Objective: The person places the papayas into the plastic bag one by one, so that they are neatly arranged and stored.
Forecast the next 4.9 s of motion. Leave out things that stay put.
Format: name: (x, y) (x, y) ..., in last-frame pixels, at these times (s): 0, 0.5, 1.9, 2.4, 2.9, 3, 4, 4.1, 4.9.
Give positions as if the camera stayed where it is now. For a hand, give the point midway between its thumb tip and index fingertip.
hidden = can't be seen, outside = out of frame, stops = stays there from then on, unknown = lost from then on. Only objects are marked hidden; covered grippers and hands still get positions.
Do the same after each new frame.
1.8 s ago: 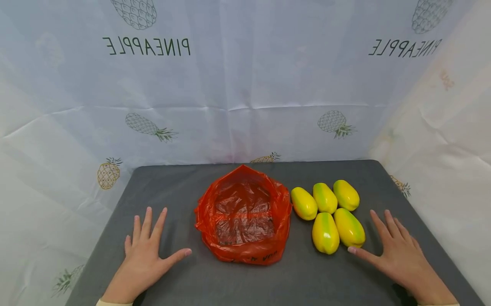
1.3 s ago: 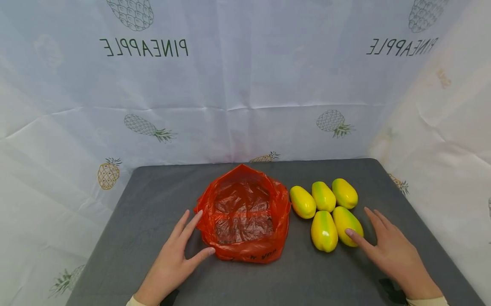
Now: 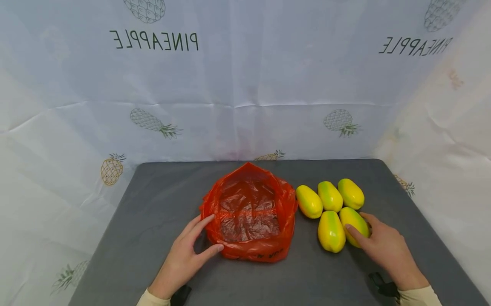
yellow-green papaya: (354, 227) (361, 216) (238, 190) (233, 193) stops
right hand: (359, 221) (365, 211) (236, 190) (232, 192) (232, 195) (232, 196) (306, 198) (316, 206) (334, 223)

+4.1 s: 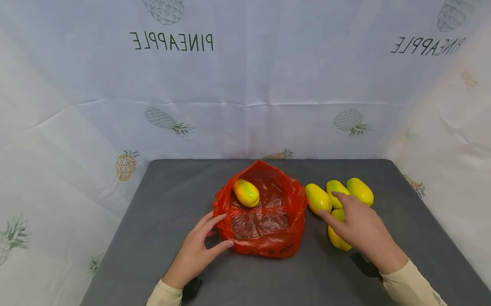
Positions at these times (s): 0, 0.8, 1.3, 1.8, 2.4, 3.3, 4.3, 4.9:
yellow-green papaya: (338, 231) (342, 229) (342, 229) (347, 228) (330, 203) (275, 187) (260, 187) (261, 187)
right hand: (327, 206) (344, 223) (343, 226) (348, 226) (331, 202) (276, 185) (261, 187) (261, 186)

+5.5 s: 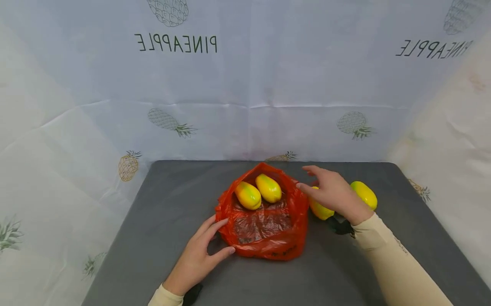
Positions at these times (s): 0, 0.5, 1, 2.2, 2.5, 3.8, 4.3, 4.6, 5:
yellow-green papaya: (365, 196) (365, 196) (363, 197) (363, 187) (340, 184) (246, 218) (240, 224) stops
right hand: (302, 179) (369, 177) (373, 187) (368, 179) (343, 178) (244, 216) (237, 224) (238, 227) (239, 230)

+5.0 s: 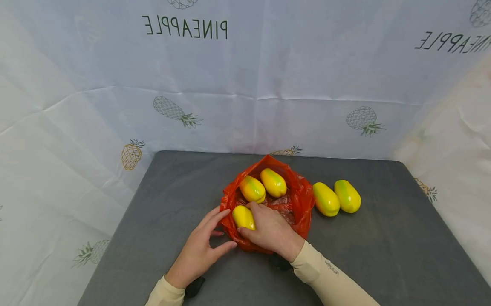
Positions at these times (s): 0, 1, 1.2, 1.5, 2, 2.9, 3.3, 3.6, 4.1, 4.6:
yellow-green papaya: (348, 196) (348, 196) (348, 196) (348, 196) (348, 196) (348, 195) (348, 195) (349, 195) (358, 191) (346, 185)
right hand: (242, 224) (248, 215) (267, 203) (306, 189) (348, 180) (353, 187) (352, 188) (354, 189) (362, 185) (347, 178)

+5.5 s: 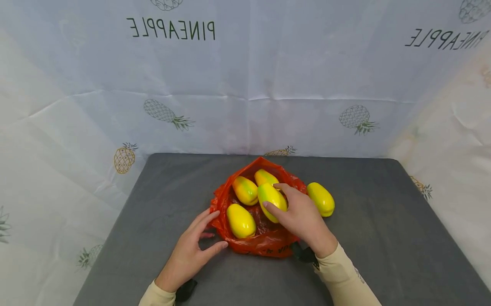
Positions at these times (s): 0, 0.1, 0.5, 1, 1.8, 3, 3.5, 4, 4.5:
yellow-green papaya: (272, 202) (270, 205) (265, 212) (264, 214) (264, 218) (268, 220) stops
right hand: (270, 197) (268, 200) (262, 206) (262, 211) (261, 217) (292, 190) (323, 183) (322, 190) (320, 193)

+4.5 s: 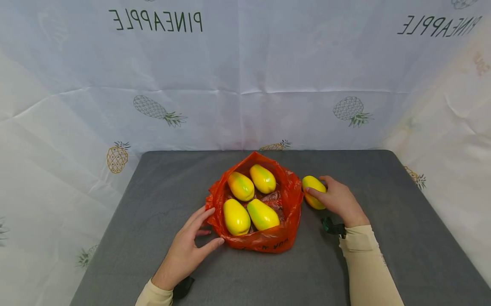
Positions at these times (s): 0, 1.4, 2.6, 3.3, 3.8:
yellow-green papaya: (315, 192) (317, 190) (304, 182) (275, 192) (276, 197)
right hand: (315, 187) (317, 184) (302, 175) (273, 187) (274, 192)

